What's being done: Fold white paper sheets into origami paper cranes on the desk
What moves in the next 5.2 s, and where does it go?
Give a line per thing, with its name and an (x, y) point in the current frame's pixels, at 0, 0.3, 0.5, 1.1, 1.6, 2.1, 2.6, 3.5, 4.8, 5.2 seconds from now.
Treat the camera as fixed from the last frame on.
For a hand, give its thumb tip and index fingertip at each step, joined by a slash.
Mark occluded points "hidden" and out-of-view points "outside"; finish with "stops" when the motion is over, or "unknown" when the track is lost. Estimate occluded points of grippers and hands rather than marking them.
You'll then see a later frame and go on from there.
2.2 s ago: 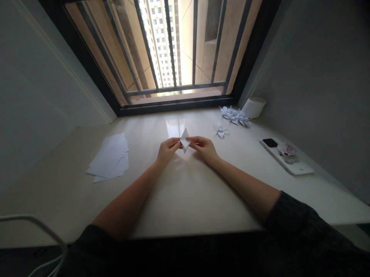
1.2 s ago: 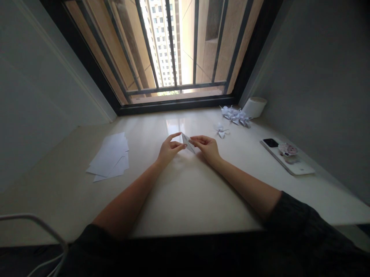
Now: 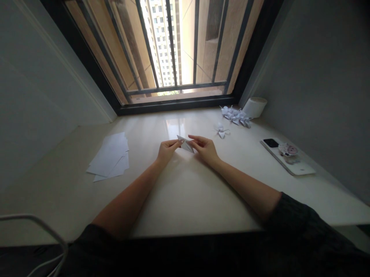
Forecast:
left hand: (183, 141)/(184, 144) (184, 142)/(185, 144) (183, 141)/(184, 143) (182, 140)/(183, 142) (179, 138)/(182, 141) (173, 135)/(179, 136) (186, 144)/(187, 148) (189, 149)/(189, 152) (190, 151)/(185, 156) (191, 151)/(185, 157)
right hand: (189, 143)/(188, 137) (188, 144)/(187, 145) (187, 144)/(187, 148) (184, 149)/(186, 152) (184, 149)/(191, 157) (185, 147)/(188, 153) (189, 141)/(188, 147) (187, 145)/(190, 150) (192, 138)/(191, 143) (193, 137)/(192, 140)

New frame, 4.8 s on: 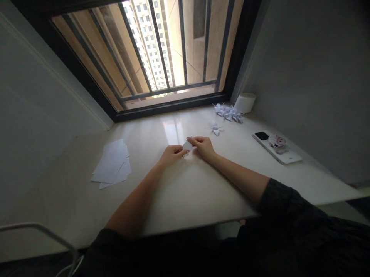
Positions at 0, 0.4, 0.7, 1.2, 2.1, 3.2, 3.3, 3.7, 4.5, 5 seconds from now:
partly folded white paper crane: (187, 147) (187, 147) (189, 146) (190, 145) (181, 140) (179, 143) (180, 144) (181, 144) stops
left hand: (188, 151)/(184, 157) (188, 151)/(183, 157) (188, 151)/(185, 156) (186, 149)/(185, 155) (173, 145)/(174, 151) (179, 143)/(179, 141) (179, 144)/(180, 142) stops
right hand: (188, 139)/(188, 144) (189, 138)/(189, 140) (192, 135)/(191, 142) (195, 133)/(194, 140) (188, 138)/(193, 131) (182, 145)/(181, 139) (182, 144)/(181, 140) (182, 144)/(181, 140) (183, 142)/(183, 143) (184, 141)/(184, 143)

